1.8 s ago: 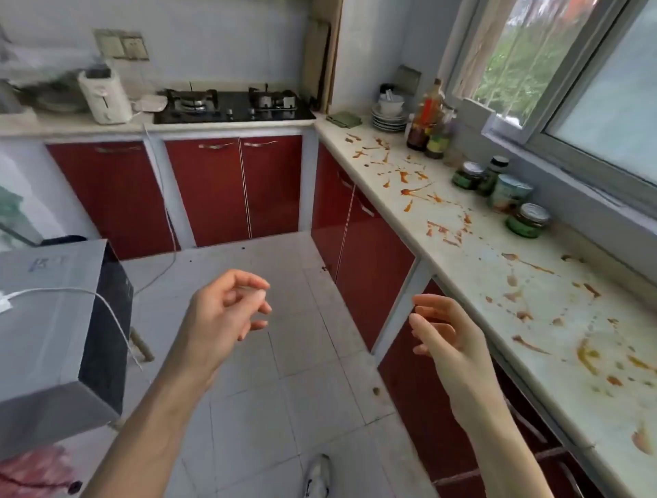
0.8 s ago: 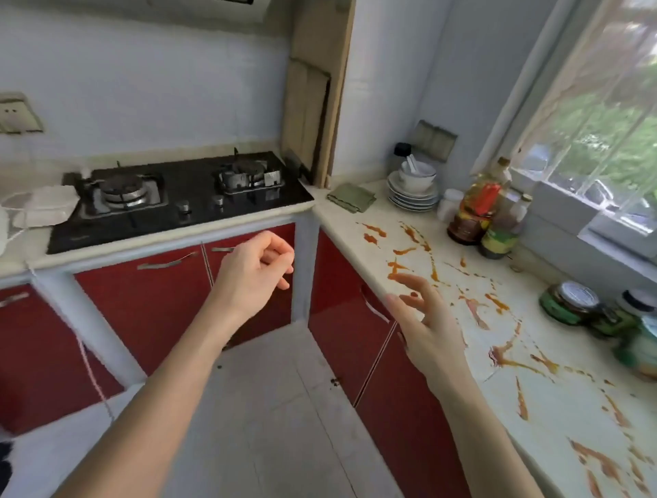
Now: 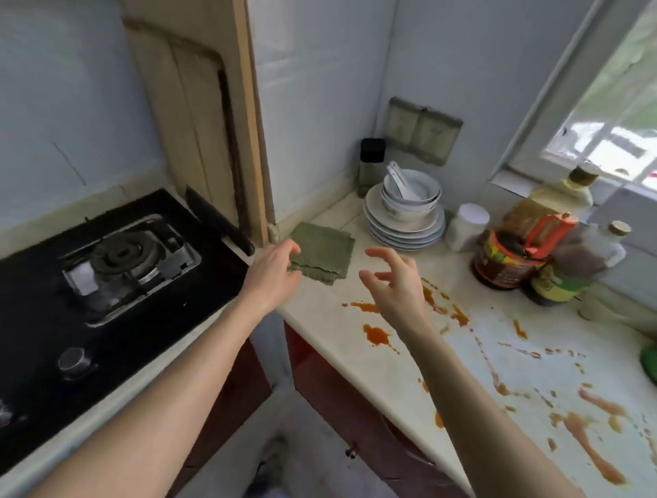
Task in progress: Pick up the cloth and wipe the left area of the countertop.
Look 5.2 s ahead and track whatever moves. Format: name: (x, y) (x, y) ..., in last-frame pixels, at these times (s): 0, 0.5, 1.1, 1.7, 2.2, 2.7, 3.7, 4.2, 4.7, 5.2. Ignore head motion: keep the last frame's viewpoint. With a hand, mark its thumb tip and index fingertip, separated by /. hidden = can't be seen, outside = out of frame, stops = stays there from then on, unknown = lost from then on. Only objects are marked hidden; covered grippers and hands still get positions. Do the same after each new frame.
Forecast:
green cloth: (321, 252) (324, 255) (338, 247) (331, 267) (341, 239) (352, 278) (355, 293) (357, 311) (349, 322) (380, 345)
left hand: (295, 267)/(298, 250) (308, 234)/(325, 213) (340, 225)/(346, 222) (307, 238)/(313, 225) (305, 223)/(315, 205) (299, 234)/(312, 224) (300, 258)/(322, 251) (298, 260)/(323, 246) (301, 263)/(322, 246) (306, 265)/(320, 249)
right hand: (360, 266)/(365, 250) (339, 244)/(344, 239) (349, 228)/(369, 230) (300, 256)/(318, 244) (321, 224)/(335, 216) (331, 260)/(346, 250) (327, 279)/(349, 264) (330, 294)/(352, 282) (320, 304)/(343, 288) (351, 322)/(375, 307)

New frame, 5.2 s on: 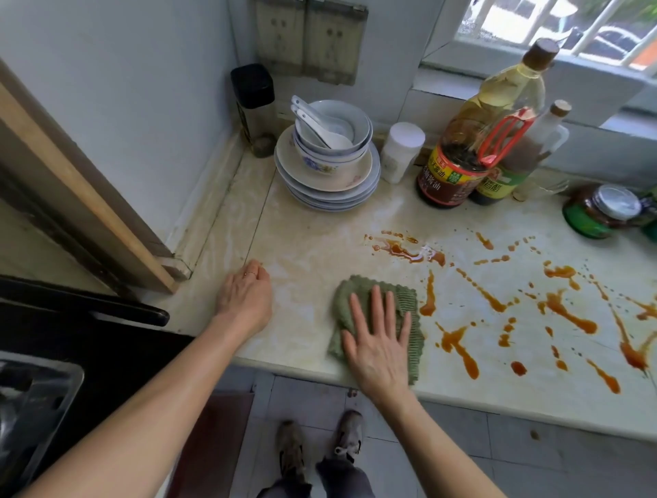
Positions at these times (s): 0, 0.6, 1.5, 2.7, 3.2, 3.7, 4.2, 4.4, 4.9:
green cloth: (377, 327) (358, 319) (373, 278) (401, 223) (402, 264) (407, 298) (397, 332) (422, 339) (444, 346)
left hand: (254, 292)/(258, 259) (290, 287)/(307, 260) (312, 272)/(313, 237) (311, 275)/(312, 238) (305, 270)/(314, 237) (304, 271)/(313, 237) (329, 282)/(319, 236) (354, 294)/(362, 252) (346, 303)/(363, 268)
right hand: (345, 329)/(358, 295) (325, 328)/(332, 296) (334, 278)/(339, 254) (364, 217)/(373, 199) (363, 262)/(371, 237) (364, 298)/(375, 270) (350, 335)/(361, 301) (380, 345)/(384, 315) (402, 350)/(405, 320)

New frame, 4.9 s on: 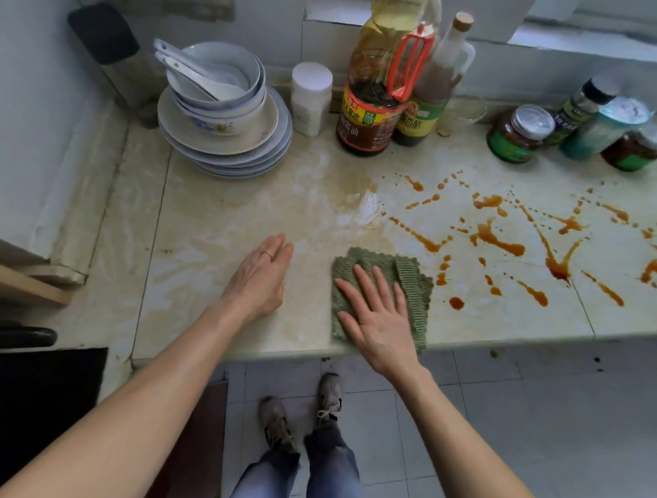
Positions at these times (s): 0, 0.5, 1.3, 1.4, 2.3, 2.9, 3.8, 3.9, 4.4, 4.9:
green cloth: (382, 298) (396, 302) (360, 297) (396, 287) (398, 242) (389, 211) (410, 187) (392, 213) (383, 241) (417, 260)
left hand: (276, 275)/(289, 234) (275, 277)/(287, 233) (275, 279)/(288, 234) (275, 279)/(288, 233) (324, 246)/(325, 208) (322, 231)/(325, 192) (325, 233)/(325, 193) (328, 233)/(325, 193) (326, 234)/(326, 195) (326, 249)/(337, 210)
right hand: (341, 311)/(342, 280) (358, 313)/(360, 282) (324, 313)/(321, 280) (356, 292)/(359, 262) (363, 239)/(368, 211) (361, 215)/(355, 192) (381, 177)/(389, 155) (359, 212)/(360, 186) (348, 250)/(344, 223) (381, 261)/(376, 235)

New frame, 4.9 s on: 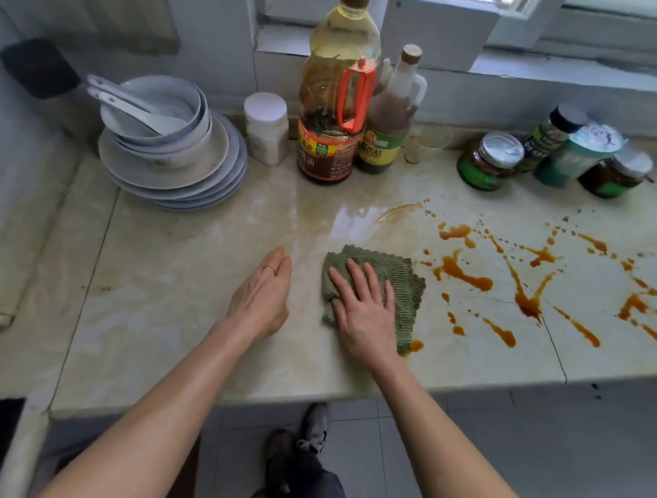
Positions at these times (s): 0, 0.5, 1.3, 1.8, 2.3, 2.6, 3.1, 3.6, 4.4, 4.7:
green cloth: (373, 297) (389, 320) (432, 343) (431, 361) (418, 360) (440, 327) (436, 304) (426, 275) (402, 248) (410, 220)
left hand: (273, 286)/(287, 244) (272, 298)/(283, 255) (303, 315)/(282, 258) (305, 315)/(284, 258) (307, 312)/(289, 256) (343, 302)/(338, 252) (356, 286)/(357, 241) (348, 261)/(359, 224) (352, 249)/(351, 214) (354, 247)/(357, 212)
right hand: (334, 299)/(332, 269) (349, 322)/(352, 289) (397, 342)/(395, 312) (397, 350)/(391, 334) (390, 348)/(384, 326) (406, 318)/(410, 292) (399, 299)/(406, 268) (387, 269)/(393, 241) (368, 246)/(376, 219) (385, 218)/(391, 194)

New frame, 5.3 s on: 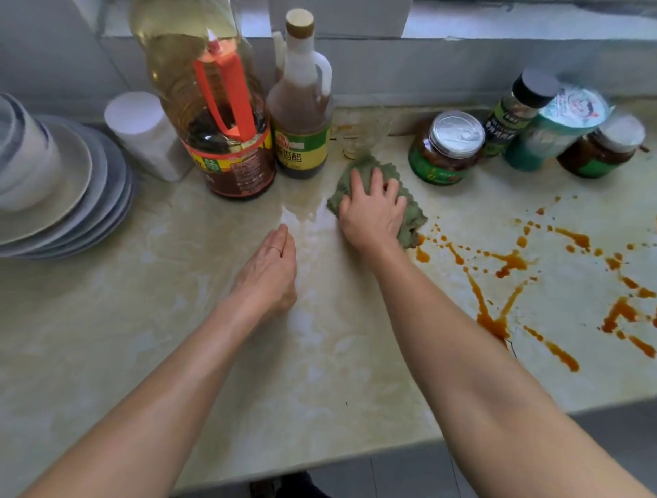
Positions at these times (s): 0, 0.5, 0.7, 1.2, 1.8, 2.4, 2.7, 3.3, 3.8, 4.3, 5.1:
green cloth: (377, 201) (368, 222) (361, 287) (368, 310) (360, 372) (386, 370) (362, 403) (431, 396) (420, 398) (425, 358) (426, 364)
left hand: (280, 268)/(286, 221) (282, 272)/(287, 222) (278, 274)/(287, 223) (273, 276)/(286, 225) (270, 326)/(284, 275) (258, 344)/(277, 291) (273, 362)/(300, 309) (302, 362)/(314, 313) (306, 365)/(313, 308) (302, 366)/(314, 307) (336, 308)/(348, 254)
right hand: (349, 195)/(360, 168) (331, 220)/(347, 192) (324, 290)/(338, 253) (324, 315)/(331, 275) (316, 393)/(314, 346) (339, 374)/(344, 329) (326, 423)/(321, 377) (384, 405)/(380, 362) (377, 426)/(367, 380) (392, 375)/(376, 337) (385, 378)/(381, 335)

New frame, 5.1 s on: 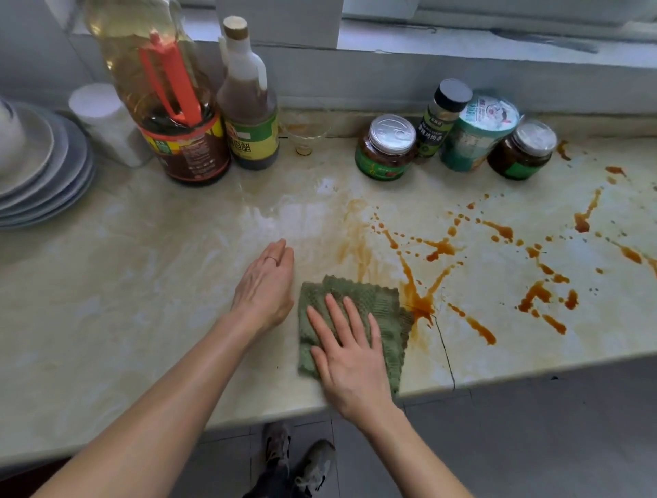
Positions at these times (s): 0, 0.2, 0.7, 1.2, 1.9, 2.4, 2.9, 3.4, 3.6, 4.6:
green cloth: (355, 333) (355, 273) (354, 247) (353, 234) (376, 215) (370, 240) (353, 299) (351, 351) (359, 321) (388, 344)
left hand: (272, 279)/(287, 232) (282, 271)/(291, 228) (283, 277)/(293, 230) (283, 278)/(292, 231) (279, 271)/(293, 227) (281, 276)/(294, 231) (280, 278)/(293, 232) (276, 276)/(292, 231) (279, 277)/(292, 231) (341, 318)/(343, 313)
right hand: (317, 345)/(316, 307) (318, 276)/(323, 245) (317, 250)/(323, 220) (314, 234)/(326, 205) (340, 210)/(358, 187) (335, 241)/(347, 211) (313, 310)/(316, 273) (319, 378)/(311, 339) (323, 336)/(321, 298) (408, 343)/(408, 306)

